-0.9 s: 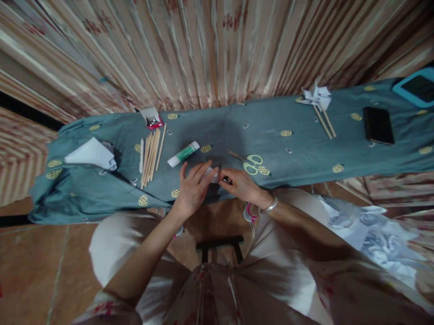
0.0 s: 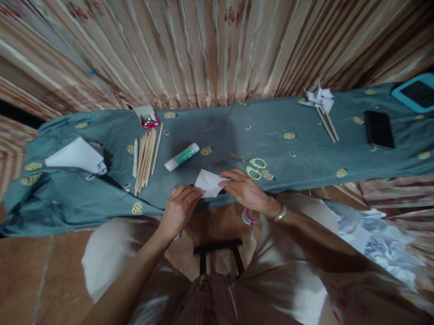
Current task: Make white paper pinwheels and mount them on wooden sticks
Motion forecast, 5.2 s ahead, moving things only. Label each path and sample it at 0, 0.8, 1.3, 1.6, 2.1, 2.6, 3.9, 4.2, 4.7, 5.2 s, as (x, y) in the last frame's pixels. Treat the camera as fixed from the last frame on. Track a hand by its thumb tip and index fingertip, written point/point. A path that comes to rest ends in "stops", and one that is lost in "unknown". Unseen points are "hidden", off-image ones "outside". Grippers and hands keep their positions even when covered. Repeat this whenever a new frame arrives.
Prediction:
white paper square: (210, 183) (207, 182) (206, 183) (206, 183) (206, 182) (206, 180) (207, 183) (202, 182) (212, 169) (194, 162)
left hand: (201, 197)/(204, 194) (196, 190)/(197, 183) (196, 191)/(201, 185) (196, 191)/(201, 185) (197, 191)/(200, 186) (206, 199)/(215, 187) (183, 217)/(191, 200) (186, 218)/(190, 198) (209, 172)/(208, 180) (194, 163)/(191, 166)
right hand: (224, 186)/(218, 188) (219, 180)/(220, 184) (215, 178)/(219, 183) (215, 179)/(219, 182) (215, 178)/(219, 182) (216, 178)/(218, 182) (224, 178)/(221, 177) (220, 182)/(215, 182) (227, 167)/(222, 167) (252, 157)/(245, 157)

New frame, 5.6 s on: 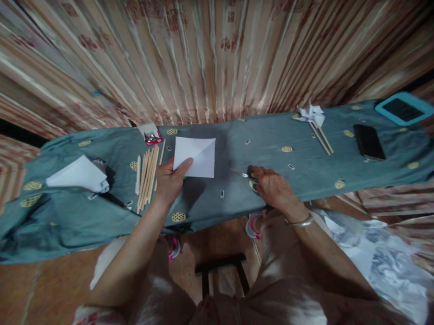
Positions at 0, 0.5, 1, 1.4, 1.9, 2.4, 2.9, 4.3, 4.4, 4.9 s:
white paper square: (195, 156) (184, 154) (183, 153) (189, 156) (190, 158) (190, 157) (192, 159) (195, 162) stops
green-handled scissors: (249, 177) (226, 172) (221, 189) stops
left hand: (194, 160)/(192, 159) (181, 158)/(181, 159) (182, 156)/(181, 160) (189, 159)/(187, 166) (189, 160)/(188, 167) (189, 160)/(188, 167) (190, 162)/(190, 167) (194, 164)/(194, 169) stops
right hand: (259, 183)/(251, 172) (225, 183)/(224, 172) (216, 201)/(211, 188) (215, 201)/(210, 190) (215, 202)/(210, 191) (215, 201)/(210, 192) stops

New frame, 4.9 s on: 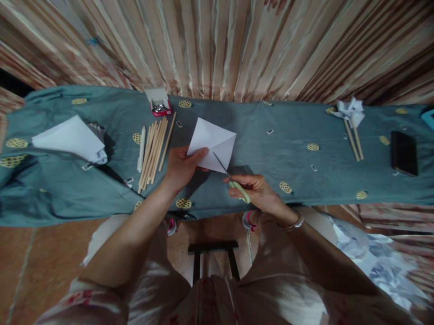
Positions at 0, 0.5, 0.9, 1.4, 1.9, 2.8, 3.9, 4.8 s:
white paper square: (212, 145) (212, 144) (200, 137) (231, 180) (229, 156) (223, 152) (199, 140) (204, 140)
green-handled scissors: (231, 181) (231, 182) (253, 171) (253, 160) (256, 149) (250, 151) (239, 169) (228, 185)
left hand: (211, 148)/(207, 153) (212, 147)/(207, 152) (200, 140)/(197, 144) (229, 179)/(223, 181) (234, 169)/(231, 160) (226, 166)/(224, 159) (206, 147)/(200, 145) (209, 149)/(205, 148)
right hand: (226, 196)/(222, 185) (227, 199)/(222, 187) (244, 182)/(240, 172) (241, 175)/(242, 159) (239, 156)/(246, 147) (233, 154)/(241, 149) (232, 173)/(229, 170) (222, 197)/(218, 193)

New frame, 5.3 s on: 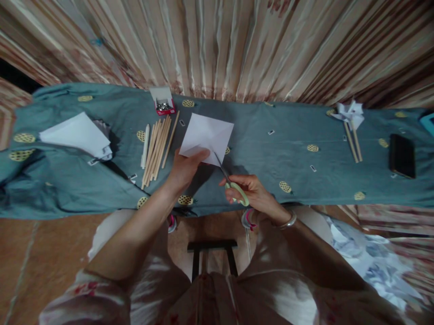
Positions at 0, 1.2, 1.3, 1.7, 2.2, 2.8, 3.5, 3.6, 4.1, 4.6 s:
green-handled scissors: (229, 181) (229, 181) (228, 181) (229, 181) (230, 180) (229, 180) (229, 180) (229, 180) (226, 179) (237, 174)
left hand: (211, 150)/(205, 150) (212, 152)/(209, 151) (213, 152)/(209, 151) (214, 153)/(209, 151) (215, 154)/(210, 152) (216, 155)/(211, 153) (216, 155)/(212, 154) (216, 155)/(211, 153) (214, 147)/(210, 147) (203, 140)/(199, 137)
right hand: (224, 193)/(220, 189) (223, 194)/(221, 187) (222, 195)/(221, 188) (222, 194)/(221, 186) (221, 193)/(221, 187) (221, 192)/(221, 186) (220, 192)/(221, 186) (220, 192)/(221, 187) (217, 195)/(219, 185) (228, 181)/(228, 177)

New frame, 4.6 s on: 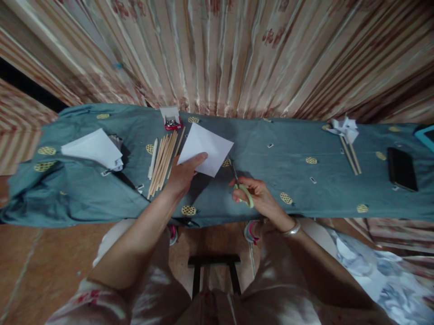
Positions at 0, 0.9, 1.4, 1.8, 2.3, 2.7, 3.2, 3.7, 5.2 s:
white paper square: (205, 150) (237, 180) (249, 160) (230, 165) (213, 149) (214, 151) (214, 151) (214, 151) (218, 155)
green-handled scissors: (239, 185) (263, 162) (278, 155) (258, 161) (236, 190) (234, 190) stops
left hand: (208, 153)/(204, 150) (234, 187)/(230, 188) (236, 178)/(235, 178) (224, 163)/(226, 164) (204, 150)/(210, 153) (205, 154)/(212, 155) (205, 154)/(212, 155) (205, 153)/(211, 155) (210, 155)/(213, 159)
right hand: (231, 192)/(230, 188) (247, 168)/(253, 162) (263, 156)/(269, 155) (244, 163)/(249, 163) (233, 201)/(228, 198) (231, 199)/(227, 197) (230, 199)/(226, 198) (229, 199)/(226, 198) (225, 199)/(227, 196)

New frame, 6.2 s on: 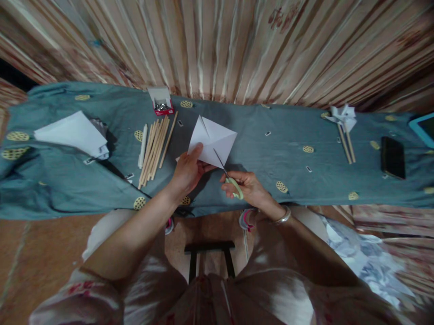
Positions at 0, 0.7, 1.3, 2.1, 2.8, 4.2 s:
white paper square: (212, 142) (201, 133) (219, 149) (231, 161) (227, 150) (212, 138)
green-handled scissors: (228, 177) (231, 181) (254, 158) (260, 157) (248, 162) (230, 177)
left hand: (203, 143)/(208, 146) (190, 135)/(196, 133) (213, 146)/(213, 151) (215, 147)/(211, 154) (227, 155)/(226, 159) (209, 145)/(212, 150)
right hand: (219, 189)/(222, 186) (226, 190)/(226, 190) (251, 157)/(243, 161) (244, 163)/(248, 159) (229, 164)/(236, 165) (223, 184)/(223, 187)

